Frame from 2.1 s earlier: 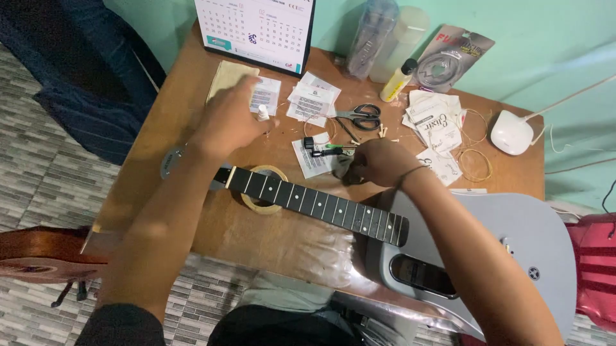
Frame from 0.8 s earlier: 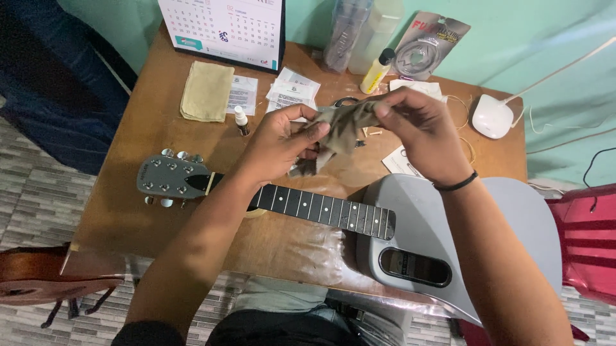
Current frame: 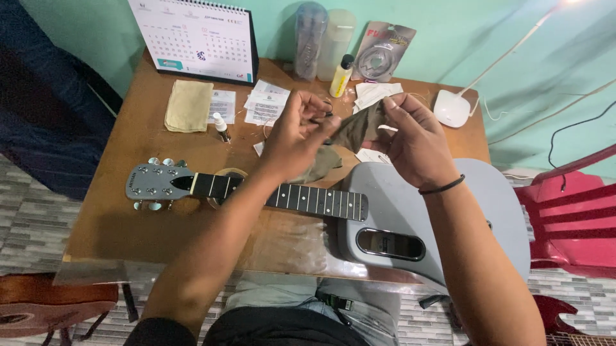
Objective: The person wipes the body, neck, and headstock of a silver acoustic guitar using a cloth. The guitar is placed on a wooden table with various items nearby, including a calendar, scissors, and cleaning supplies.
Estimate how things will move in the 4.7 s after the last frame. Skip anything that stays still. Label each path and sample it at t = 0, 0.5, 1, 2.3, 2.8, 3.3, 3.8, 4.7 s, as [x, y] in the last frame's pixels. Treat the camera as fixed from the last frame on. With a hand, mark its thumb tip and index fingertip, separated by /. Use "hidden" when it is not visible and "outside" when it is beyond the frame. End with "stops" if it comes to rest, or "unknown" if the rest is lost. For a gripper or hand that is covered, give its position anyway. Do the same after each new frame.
small olive-tan wiping cloth: [360, 127] [399, 203] [371, 264] [406, 203] [409, 208] [385, 203] [375, 185] [376, 184]
left hand: [338, 122]/[321, 110] [372, 199]/[384, 197] [370, 248]/[371, 245] [392, 211]/[386, 205] [369, 283]/[354, 278] [324, 261]/[310, 268] [289, 214]/[289, 198] [289, 216]/[292, 194]
right hand: [386, 101]/[382, 110] [424, 183]/[413, 199] [395, 261]/[382, 240] [408, 216]/[400, 194] [377, 234]/[392, 199] [362, 237]/[368, 199] [344, 198]/[352, 168] [348, 209]/[356, 176]

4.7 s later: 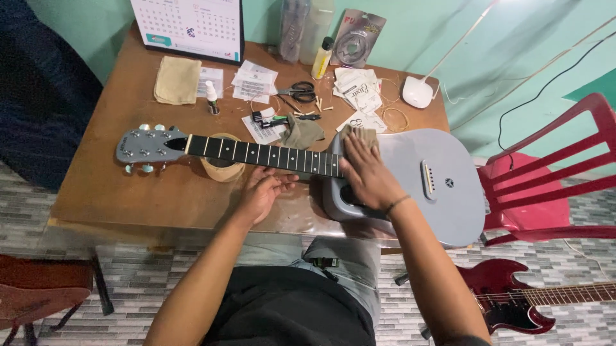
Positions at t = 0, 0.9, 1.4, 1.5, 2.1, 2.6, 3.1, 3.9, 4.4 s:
small olive-tan wiping cloth: [360, 141] [367, 160] [427, 137] [405, 144] [414, 207] [344, 194] [402, 187] [402, 185] [405, 189]
left hand: [280, 181]/[282, 162] [276, 182]/[277, 163] [277, 184]/[278, 165] [277, 185]/[281, 164] [274, 185]/[276, 165] [273, 185]/[275, 162] [273, 185]/[275, 162] [269, 187]/[276, 162] [265, 182]/[273, 166]
right hand: [337, 162]/[342, 137] [339, 192]/[355, 161] [391, 136]/[414, 128] [379, 159]/[377, 144] [378, 236]/[406, 207] [303, 229]/[329, 191] [371, 198]/[403, 178] [362, 196]/[398, 180] [366, 200]/[397, 186]

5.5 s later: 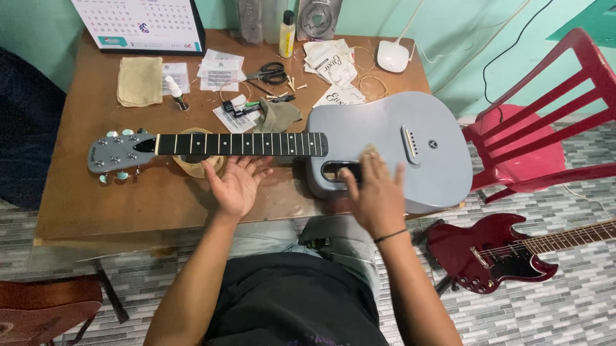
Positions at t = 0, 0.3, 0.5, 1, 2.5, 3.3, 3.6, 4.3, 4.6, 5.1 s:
small olive-tan wiping cloth: [370, 158] [359, 159] [377, 158] [320, 120] [433, 95] [421, 164] [430, 138] [417, 145] [407, 114] [395, 134]
left hand: [203, 165]/[245, 151] [199, 167]/[242, 149] [199, 166]/[244, 148] [195, 169]/[242, 147] [292, 141]/[298, 117] [296, 138]/[298, 140] stops
right hand: [340, 168]/[363, 155] [328, 173]/[355, 158] [344, 164]/[374, 157] [298, 143]/[312, 120] [412, 100]/[425, 94] [375, 192]/[412, 172] [410, 143]/[422, 134] [390, 173]/[410, 149] [377, 133]/[398, 115] [367, 164]/[389, 138]

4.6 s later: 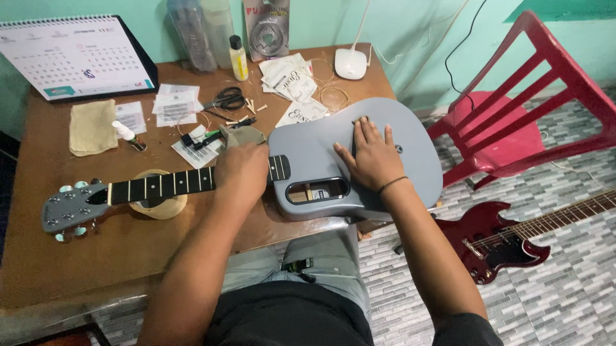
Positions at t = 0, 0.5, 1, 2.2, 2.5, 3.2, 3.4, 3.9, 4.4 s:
small olive-tan wiping cloth: [363, 122] [353, 145] [374, 186] [360, 188] [408, 187] [403, 222] [396, 214] [397, 217] [418, 189]
left hand: [254, 163]/[256, 169] [256, 162]/[257, 168] [255, 163]/[256, 168] [248, 180]/[260, 160] [256, 189]/[263, 157] [400, 218]/[399, 216] [398, 213]/[393, 219] [392, 198]/[392, 203] [381, 179]/[394, 175]
right hand: [335, 146]/[356, 123] [328, 180]/[349, 148] [352, 217]/[368, 188] [349, 225]/[358, 194] [400, 209]/[405, 187] [408, 221]/[421, 200] [410, 220]/[415, 212] [407, 220]/[408, 218] [427, 210]/[430, 199]

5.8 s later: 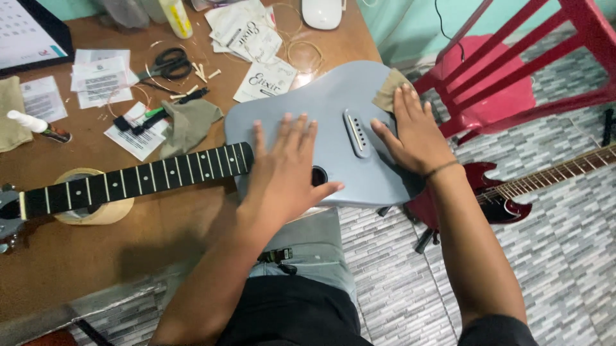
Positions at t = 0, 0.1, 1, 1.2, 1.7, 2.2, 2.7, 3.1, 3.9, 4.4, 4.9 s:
small olive-tan wiping cloth: [391, 91] [370, 74] [288, 111] [368, 74] [350, 93] [392, 151] [344, 77] [386, 100] [364, 79] [322, 95] [304, 135]
left hand: [337, 188]/[310, 123] [291, 209]/[257, 117] [212, 181]/[209, 148] [212, 181]/[208, 148] [214, 183]/[210, 146] [214, 182]/[211, 144] [217, 180]/[214, 144] [219, 183]/[213, 142] [221, 183]/[217, 145] [222, 177]/[217, 148] [225, 176]/[214, 159]
right hand: [371, 123]/[396, 90] [354, 100]/[376, 70] [277, 172]/[281, 119] [341, 104]/[363, 73] [337, 121]/[349, 94] [375, 199]/[379, 161] [312, 94]/[324, 72] [367, 139]/[372, 106] [340, 100]/[357, 71] [290, 144]/[304, 100] [286, 181]/[303, 132]

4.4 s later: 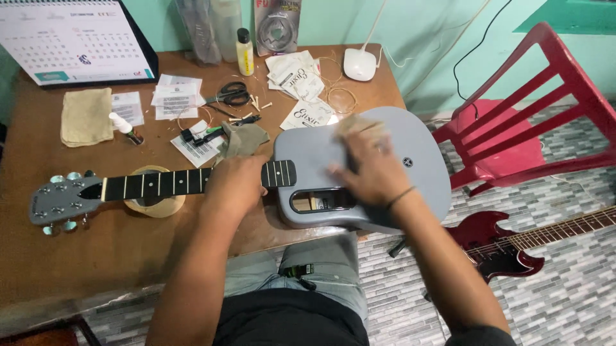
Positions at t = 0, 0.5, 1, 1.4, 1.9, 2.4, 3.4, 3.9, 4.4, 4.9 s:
small olive-tan wiping cloth: [358, 132] [340, 162] [353, 121] [340, 130] [330, 134] [378, 123] [291, 157] [288, 144] [303, 183] [337, 163]
left hand: [265, 190]/[264, 166] [268, 189]/[260, 174] [274, 186]/[259, 176] [272, 196]/[260, 176] [269, 197]/[260, 178] [272, 190]/[260, 176] [267, 183]/[258, 179] [269, 187]/[257, 174] [269, 193]/[258, 173] [264, 196]/[262, 170]
right hand: [327, 168]/[340, 134] [321, 199]/[338, 160] [334, 142]/[352, 118] [344, 154]/[335, 139] [299, 151]/[307, 131] [351, 138]/[374, 123] [260, 188]/[272, 157] [272, 165]/[279, 141] [291, 220]/[304, 187] [306, 190]/[327, 162]

